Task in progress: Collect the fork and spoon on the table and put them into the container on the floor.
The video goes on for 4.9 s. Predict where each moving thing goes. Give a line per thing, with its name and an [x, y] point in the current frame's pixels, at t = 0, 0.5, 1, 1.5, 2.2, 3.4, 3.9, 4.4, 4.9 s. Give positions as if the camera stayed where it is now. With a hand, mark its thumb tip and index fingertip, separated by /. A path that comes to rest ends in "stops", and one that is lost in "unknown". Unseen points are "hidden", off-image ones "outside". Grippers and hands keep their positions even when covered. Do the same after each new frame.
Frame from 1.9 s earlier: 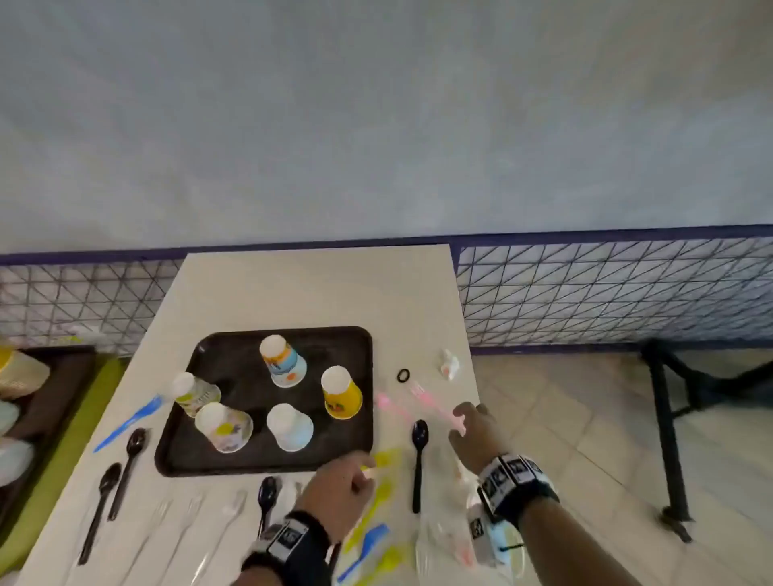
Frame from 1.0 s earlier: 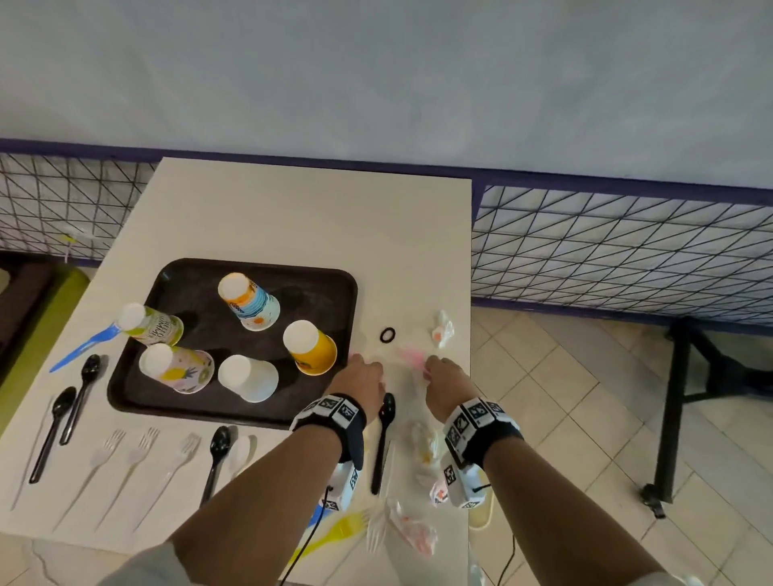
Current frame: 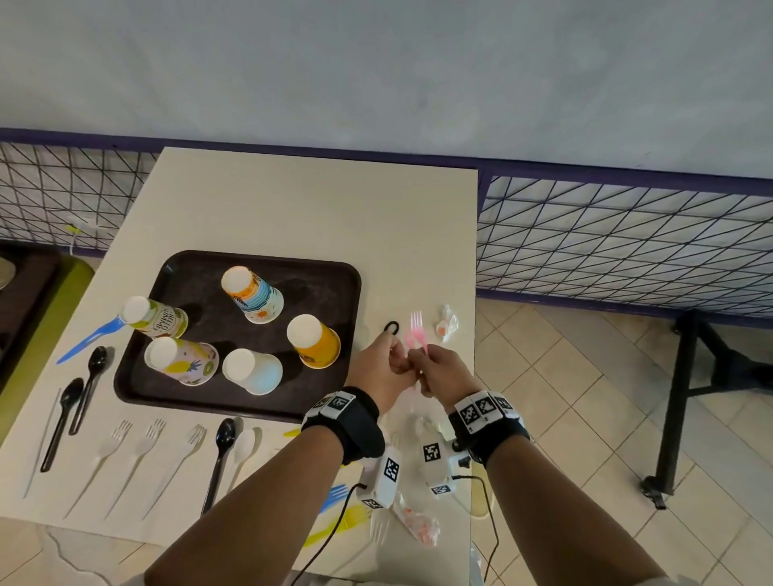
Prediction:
pink plastic fork: [418, 338] [444, 300] [429, 315] [441, 315] [447, 379] [432, 485] [449, 476] [469, 459] [433, 416]
small black ring: [391, 327] [391, 327] [394, 333] [422, 349] [433, 412] hidden hidden hidden hidden
clear plastic fork: [380, 517] [380, 517] [380, 517] [380, 517] [380, 517] [380, 517] [373, 473] [367, 432] [373, 420]
left hand: [417, 371]/[403, 361] [389, 349]/[387, 326] [387, 337]/[392, 325] [423, 346]/[415, 340] [384, 407]/[381, 386] [386, 488]/[377, 485] [370, 481]/[365, 470] [356, 450]/[347, 456] [372, 466]/[358, 439]
right hand: [409, 354]/[417, 369] [431, 315]/[447, 307] [435, 327]/[444, 324] [433, 323]/[436, 342] [431, 391]/[427, 401] [438, 491]/[444, 485] [457, 494]/[457, 483] [468, 457]/[464, 461] [419, 427]/[444, 419]

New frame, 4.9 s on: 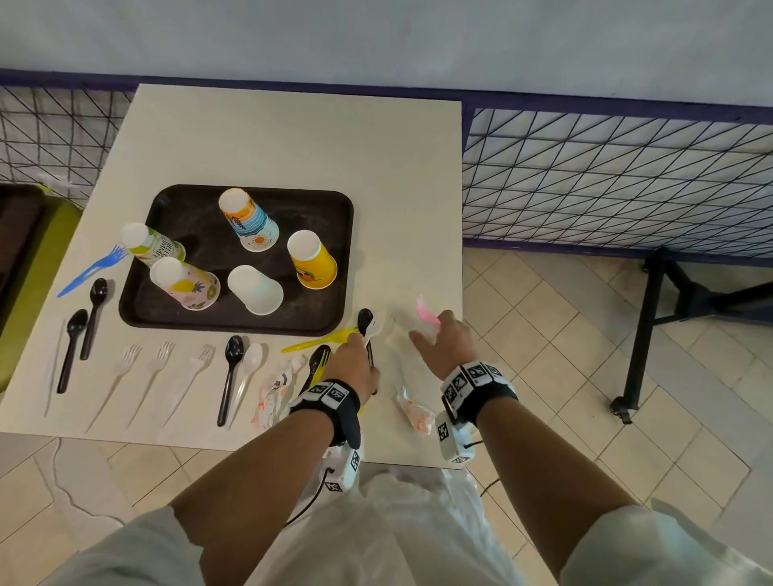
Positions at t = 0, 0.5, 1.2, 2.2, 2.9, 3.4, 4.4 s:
pink plastic fork: [428, 315] [430, 319] [428, 297] [469, 371] [433, 353] [423, 362] [412, 402]
small black ring: hidden hidden hidden hidden [429, 412] [415, 423] [393, 458]
crumpled clear and orange wrapper: [415, 413] [415, 413] [415, 413] [412, 409] [401, 382] hidden hidden
black plastic spoon: [367, 338] [373, 313] [408, 333] [466, 392] [420, 392] [407, 396] [391, 424]
clear plastic fork: [372, 331] [378, 315] [417, 307] hidden hidden hidden hidden
yellow plastic fork: [339, 419] [339, 419] [339, 419] [339, 419] [339, 419] [339, 419] [311, 374]
blue plastic fork: [330, 402] [330, 402] [330, 402] [330, 402] [330, 401] [330, 400] [317, 357]
black plastic spoon: [315, 365] [315, 365] [315, 365] [315, 365] [315, 365] [315, 365] [294, 368]
left hand: [373, 367]/[359, 346] [379, 349]/[370, 345] [407, 341]/[410, 340] [399, 396]/[396, 394] [360, 368]/[364, 357] [321, 420]/[312, 399] [306, 375]/[298, 375]
right hand: [414, 332]/[437, 326] [434, 337]/[435, 327] [402, 313]/[411, 328] [449, 381]/[448, 402] [410, 383]/[407, 374] [392, 392]/[393, 397] [375, 432]/[386, 424]

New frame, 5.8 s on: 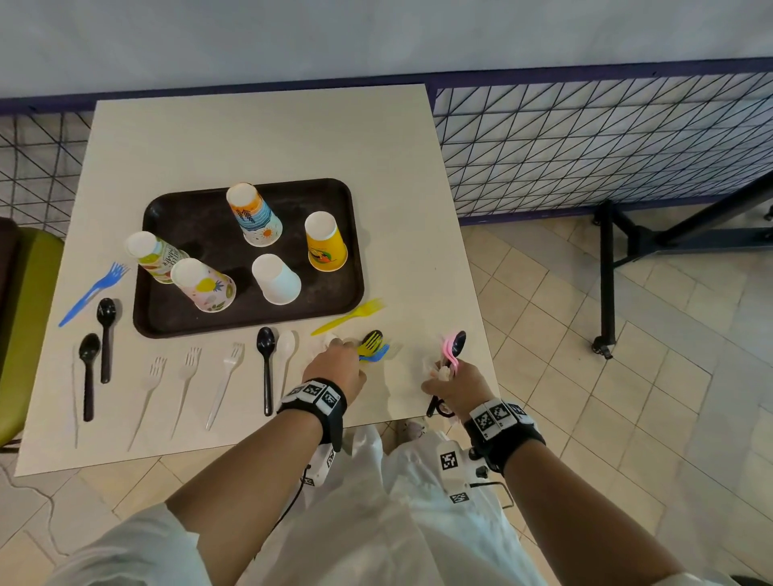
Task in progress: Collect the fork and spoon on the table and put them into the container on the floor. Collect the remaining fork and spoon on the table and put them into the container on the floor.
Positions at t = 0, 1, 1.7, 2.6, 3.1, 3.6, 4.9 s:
pink plastic fork: [451, 353] [441, 307] [456, 296] [515, 312] hidden hidden hidden
small black ring: [444, 408] [430, 363] [428, 345] [489, 362] hidden hidden hidden
black plastic spoon: [448, 369] [426, 342] hidden hidden hidden hidden hidden
yellow plastic fork: [368, 346] [414, 314] [422, 299] hidden hidden hidden hidden
blue plastic fork: [374, 354] [425, 322] [421, 319] [491, 332] hidden hidden hidden
black plastic spoon: [371, 341] [418, 309] [430, 301] [510, 310] hidden hidden hidden
left hand: [357, 369]/[351, 352] [409, 348]/[405, 327] [403, 346]/[392, 350] [306, 434]/[310, 425] unknown
right hand: [427, 388]/[434, 377] [399, 324]/[403, 330] [410, 305]/[409, 302] [470, 329]/[477, 335] unknown

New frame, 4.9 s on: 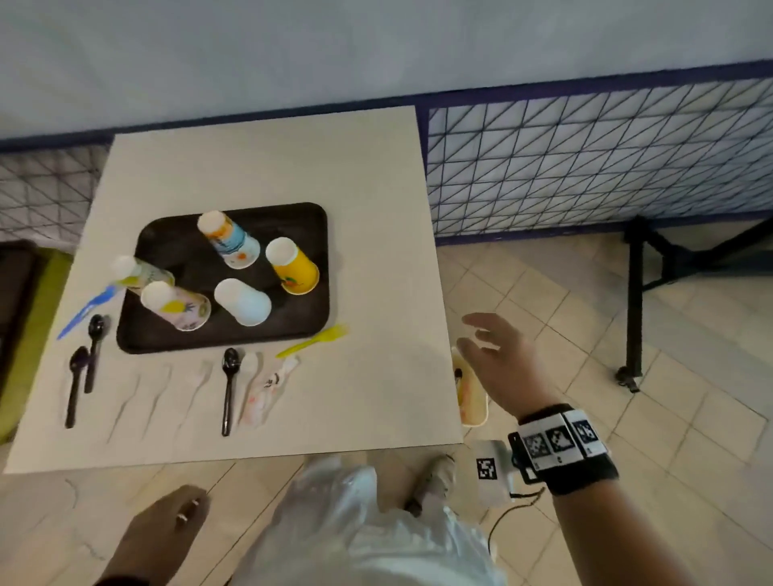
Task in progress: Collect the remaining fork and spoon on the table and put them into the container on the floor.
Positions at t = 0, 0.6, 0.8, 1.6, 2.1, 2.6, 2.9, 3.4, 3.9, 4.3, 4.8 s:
yellow plastic fork: [312, 341] [312, 341] [312, 341] [312, 341] [317, 338] [326, 349] [335, 352] [279, 352] [258, 370] [268, 376] [242, 367]
long white and orange wrapper: [268, 391] [260, 389] [286, 363] [286, 404] hidden hidden hidden hidden hidden hidden hidden
black plastic spoon: [230, 389] [227, 384] [231, 364] [270, 364] [352, 359] [367, 367] [348, 354] [284, 362] [261, 381] [268, 377] [245, 372]
white plastic spoon: [246, 382] [246, 382] [242, 375] [284, 355] [360, 360] [377, 368] [359, 354] [295, 352] [272, 373] [278, 374] [256, 371]
white plastic fork: [193, 393] [193, 393] [193, 393] [193, 393] [193, 393] [193, 393] [193, 393] [193, 393] [194, 382] [208, 382] [215, 384]
white plastic fork: [157, 396] [157, 396] [157, 396] [157, 396] [157, 396] [157, 396] [157, 396] [172, 390] [186, 383] [206, 376] [216, 378]

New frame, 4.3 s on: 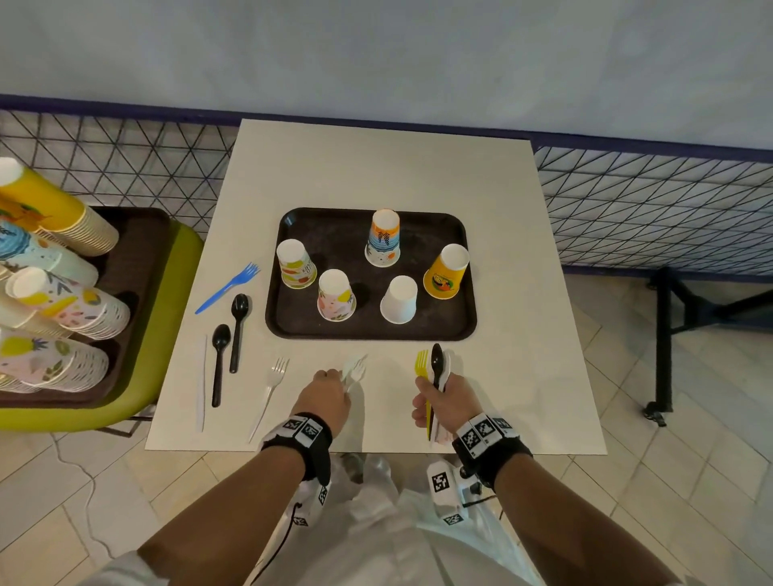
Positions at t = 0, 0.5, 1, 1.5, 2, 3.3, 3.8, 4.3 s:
yellow plastic fork: [423, 375] [401, 361] [395, 365] [396, 336] [409, 315] [351, 318] [275, 319] [260, 313]
black plastic spoon: [436, 375] [421, 367] [418, 371] [420, 357] [422, 340] [377, 337] [329, 344] [317, 341]
white plastic spoon: [444, 373] [430, 367] [426, 370] [429, 352] [431, 331] hidden hidden hidden
white plastic fork: [355, 375] [361, 377] [366, 377] [377, 345] [401, 338] hidden hidden hidden
white plastic fork: [351, 369] [362, 371] [370, 369] [375, 341] [399, 337] hidden hidden hidden
white plastic fork: [271, 393] [271, 393] [271, 393] [271, 393] [271, 393] [272, 382] [248, 362] [198, 357]
thin white plastic knife: [203, 383] [203, 383] [203, 383] [203, 383] [203, 383] [203, 383] [203, 383] [196, 362]
left hand: [345, 391]/[335, 381] [349, 392]/[345, 374] [349, 391]/[347, 369] [371, 354]/[366, 354] [398, 373]/[398, 361] [269, 404]/[259, 389] [230, 369]/[227, 375] [199, 375]/[189, 379]
right hand: [419, 382]/[419, 391] [405, 378]/[415, 396] [404, 383]/[412, 397] [401, 351]/[405, 368] [390, 338]/[397, 355] [354, 348]/[359, 354] [307, 354]/[313, 368] [296, 356]/[304, 370]

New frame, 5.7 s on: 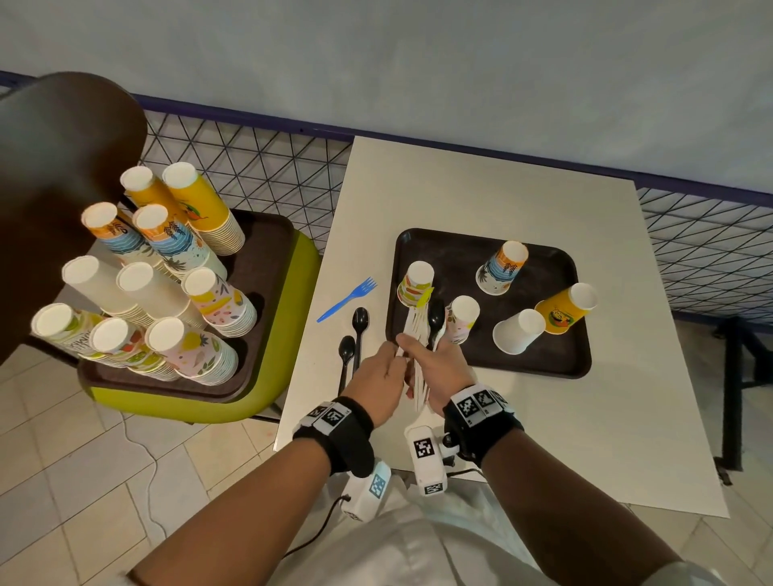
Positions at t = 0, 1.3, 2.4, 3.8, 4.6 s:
yellow plastic fork: [423, 300] [467, 316] hidden [491, 278] [543, 283]
black plastic spoon: [434, 326] [472, 352] [477, 348] [490, 308] [529, 314]
black plastic spoon: [344, 361] [343, 343] [355, 285] [475, 305] [505, 299]
black plastic spoon: [359, 335] [359, 335] [362, 295] [479, 303] [508, 297]
blue plastic fork: [347, 300] [347, 300] [367, 284] [458, 305] [494, 291]
left hand: [399, 354]/[408, 365] [342, 355]/[331, 361] [345, 308]/[340, 303] [462, 341]/[473, 290] [471, 345]/[481, 337]
right hand: [400, 337]/[403, 347] [440, 360]/[448, 372] [447, 353]/[454, 365] [447, 312]/[438, 314] [473, 309]/[474, 319]

